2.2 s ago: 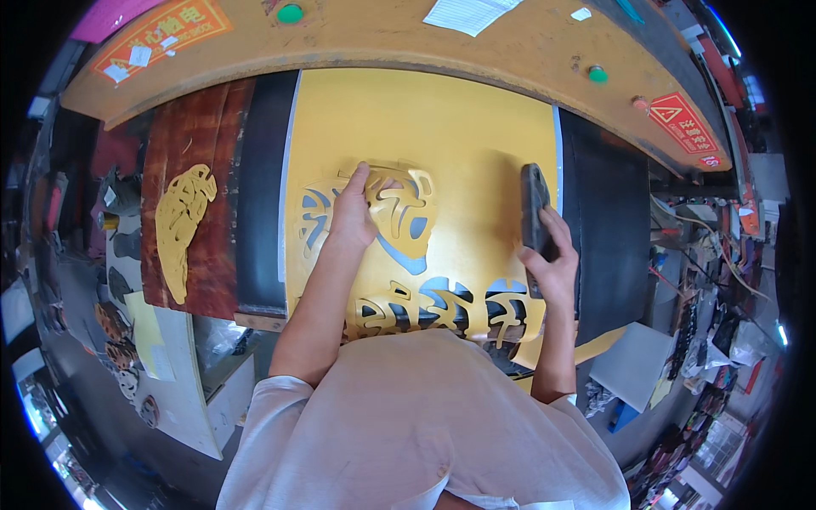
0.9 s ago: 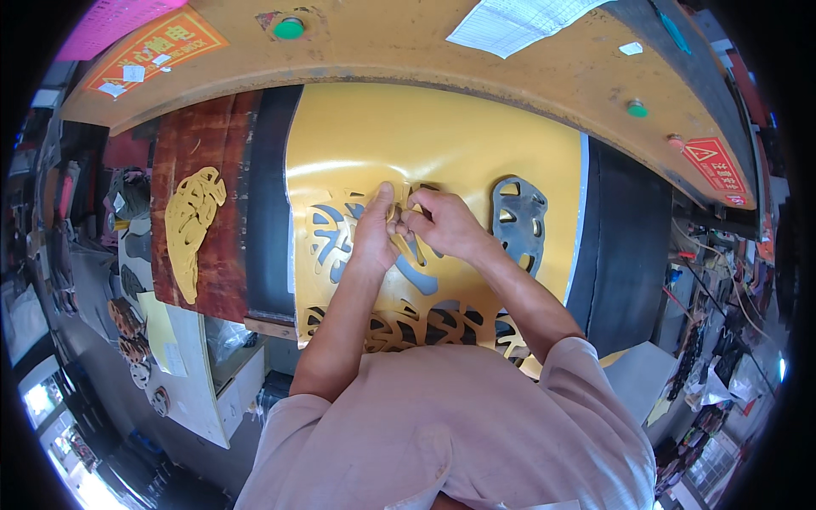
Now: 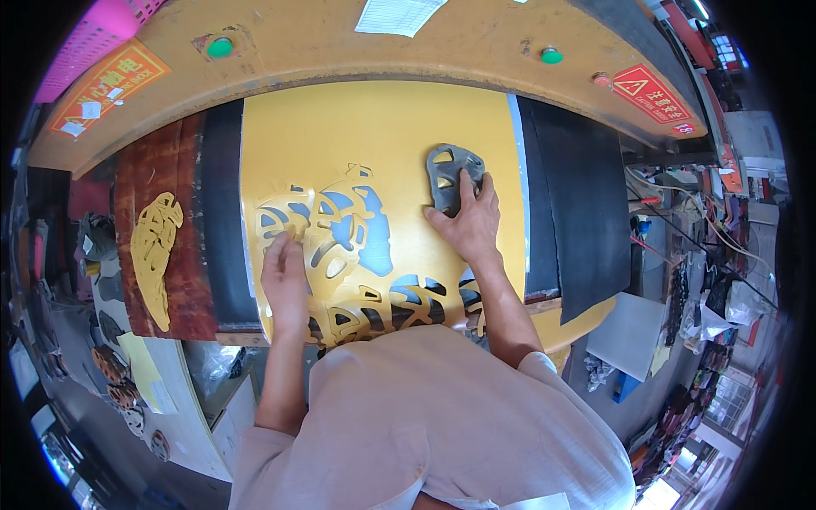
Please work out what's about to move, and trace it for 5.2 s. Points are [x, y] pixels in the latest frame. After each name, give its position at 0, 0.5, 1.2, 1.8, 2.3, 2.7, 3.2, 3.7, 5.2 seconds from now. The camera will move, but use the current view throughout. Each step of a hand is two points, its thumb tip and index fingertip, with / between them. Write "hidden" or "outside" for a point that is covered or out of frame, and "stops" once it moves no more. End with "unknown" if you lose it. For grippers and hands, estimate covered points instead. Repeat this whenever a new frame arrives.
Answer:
dark metal cutting die: [455, 189] [443, 187] [426, 176] [404, 174] stops
large yellow sheet with cutouts: [383, 208] [383, 208] [383, 208] [385, 223] [377, 228] [378, 231] [384, 230] [383, 232] [397, 275]
sliding press table with black mat: [370, 217] [370, 217] [370, 217] [370, 217] [370, 217] [370, 217] [370, 217] [370, 217] [397, 258]
left hand: [294, 245]/[292, 234] [316, 277]/[308, 259] [315, 267]/[309, 249] [311, 265]/[305, 247] [316, 292]/[309, 272] [318, 297]/[311, 276] [319, 295]/[311, 275] [390, 324]/[393, 304] [375, 301]/[367, 301]
right hand: [432, 210]/[465, 174] [417, 213]/[437, 180] [397, 212]/[422, 173] [477, 275]/[480, 264] [474, 279]/[478, 268] [472, 280]/[477, 267] [473, 279]/[477, 267] [474, 277]/[478, 264] [557, 279]/[550, 273]

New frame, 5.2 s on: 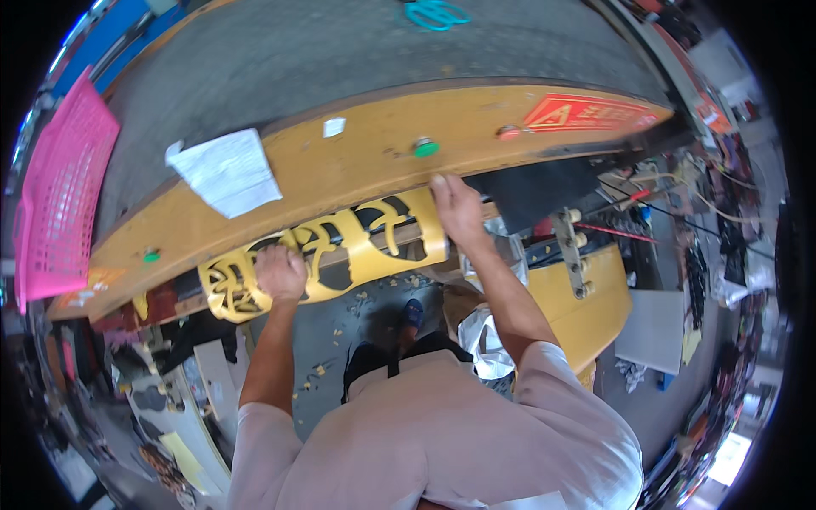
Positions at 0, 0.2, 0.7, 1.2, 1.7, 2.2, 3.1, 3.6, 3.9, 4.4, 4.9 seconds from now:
dark metal cutting die: [346, 186] [346, 186] [346, 186] [346, 186] [371, 230] [386, 271] [518, 274] [512, 286] stops
large yellow sheet with cutouts: [325, 245] [326, 251] [322, 248] [327, 268] [328, 298] [345, 315] stops
yellow cut-out shoe upper: hidden hidden hidden hidden hidden hidden [382, 304] [364, 325] [375, 332] [371, 320] [364, 327]
sliding press table with black mat: [338, 245] [336, 249] [326, 247] [327, 274] [327, 300] [346, 322] stops
left hand: [291, 251]/[287, 254] [289, 252]/[287, 254] [288, 248]/[284, 251] [308, 304]/[304, 306] [333, 374]/[327, 376] [359, 357]/[354, 359] [325, 284]/[326, 284] [325, 265]/[334, 272] [355, 296]/[355, 280] [351, 259]/[343, 275] [355, 280]/[348, 288]
right hand: [432, 178]/[432, 181] [434, 210]/[438, 209] [433, 205]/[439, 202] [457, 249]/[462, 247] [344, 283]/[356, 241] [346, 316]/[342, 272] [498, 291]/[516, 263] [410, 271]/[408, 254] [333, 242]/[330, 231] [366, 234]/[353, 224] [366, 228]/[354, 221]

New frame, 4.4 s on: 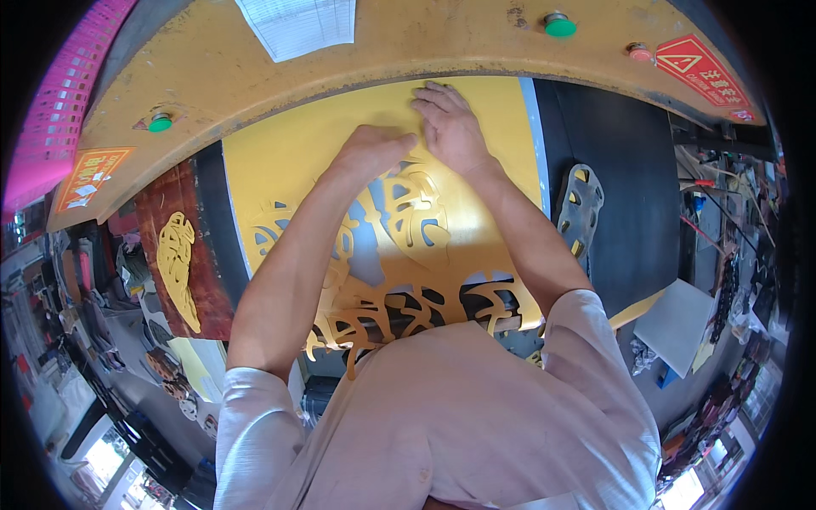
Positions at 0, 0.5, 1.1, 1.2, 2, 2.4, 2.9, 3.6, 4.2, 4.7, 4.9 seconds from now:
dark metal cutting die: [578, 217] [578, 217] [578, 217] [580, 217] [493, 160] [515, 205] hidden hidden [516, 305] [577, 382] [628, 390]
large yellow sheet with cutouts: [386, 204] [386, 204] [386, 204] [386, 204] [386, 204] [405, 242] [401, 286] [413, 286] [424, 347] stops
yellow cut-out shoe upper: [413, 210] [413, 212] [455, 413] stops
sliding press table with black mat: [386, 210] [386, 210] [386, 210] [386, 210] [386, 210] [399, 235] [412, 267] [419, 274] [422, 331] stops
left hand: [412, 145]/[397, 161] [411, 168]/[401, 176] [295, 152]/[297, 152] [309, 212]/[306, 203] [358, 273]/[356, 257] [354, 272]/[352, 261] [410, 297]/[402, 298] [408, 301]/[400, 301] [451, 377]/[447, 376] [480, 380]/[478, 383] [481, 381]/[480, 381]
right hand: [431, 119]/[418, 106] [433, 113]/[420, 102] [507, 151]/[505, 136] [574, 208]/[597, 195] [482, 201]/[499, 171] [574, 238]/[567, 227] [547, 283]/[547, 282] [519, 282]/[525, 280] [514, 331]/[543, 300] [579, 377]/[598, 335] [630, 384]/[648, 350]

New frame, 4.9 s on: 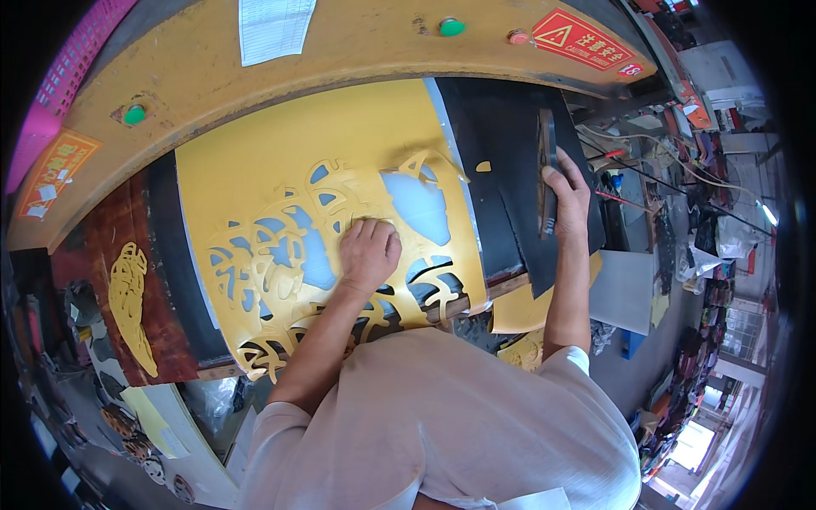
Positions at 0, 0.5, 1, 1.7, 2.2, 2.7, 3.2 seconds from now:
dark metal cutting die: [547, 172] [526, 198] [531, 202] stops
yellow cut-out shoe upper: [427, 166] [437, 199] [454, 184] [467, 157] [455, 156] [426, 161] [419, 187]
left hand: [392, 232]/[390, 231] [380, 158]/[393, 175] [382, 174]/[391, 198] [357, 153]/[383, 167] [376, 151]/[393, 165] [398, 163]/[364, 162] [384, 154]/[372, 166]
right hand: [547, 171]/[550, 150] [512, 202]/[520, 185] [390, 135]/[376, 124] [393, 135]/[386, 128] [397, 135]/[390, 127] [381, 143]/[386, 124] [392, 125]/[390, 115]

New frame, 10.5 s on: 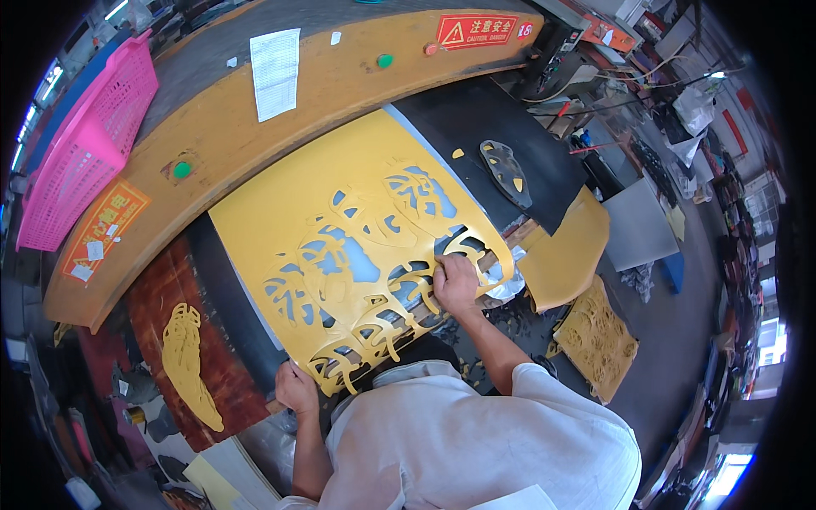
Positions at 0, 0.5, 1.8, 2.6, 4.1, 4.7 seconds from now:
dark metal cutting die: [506, 173] [506, 173] [502, 172] [498, 166] [555, 241] [546, 244]
left hand: [293, 361]/[295, 367] [295, 362]/[297, 367] [286, 366]/[287, 377] [281, 370]/[280, 379] [270, 361]/[270, 371] [274, 360]/[274, 371]
right hand: [440, 267]/[440, 258] [442, 266]/[441, 257] [516, 188]/[522, 178] [492, 192]/[500, 164] [577, 230]/[552, 233] [570, 238]/[545, 237]

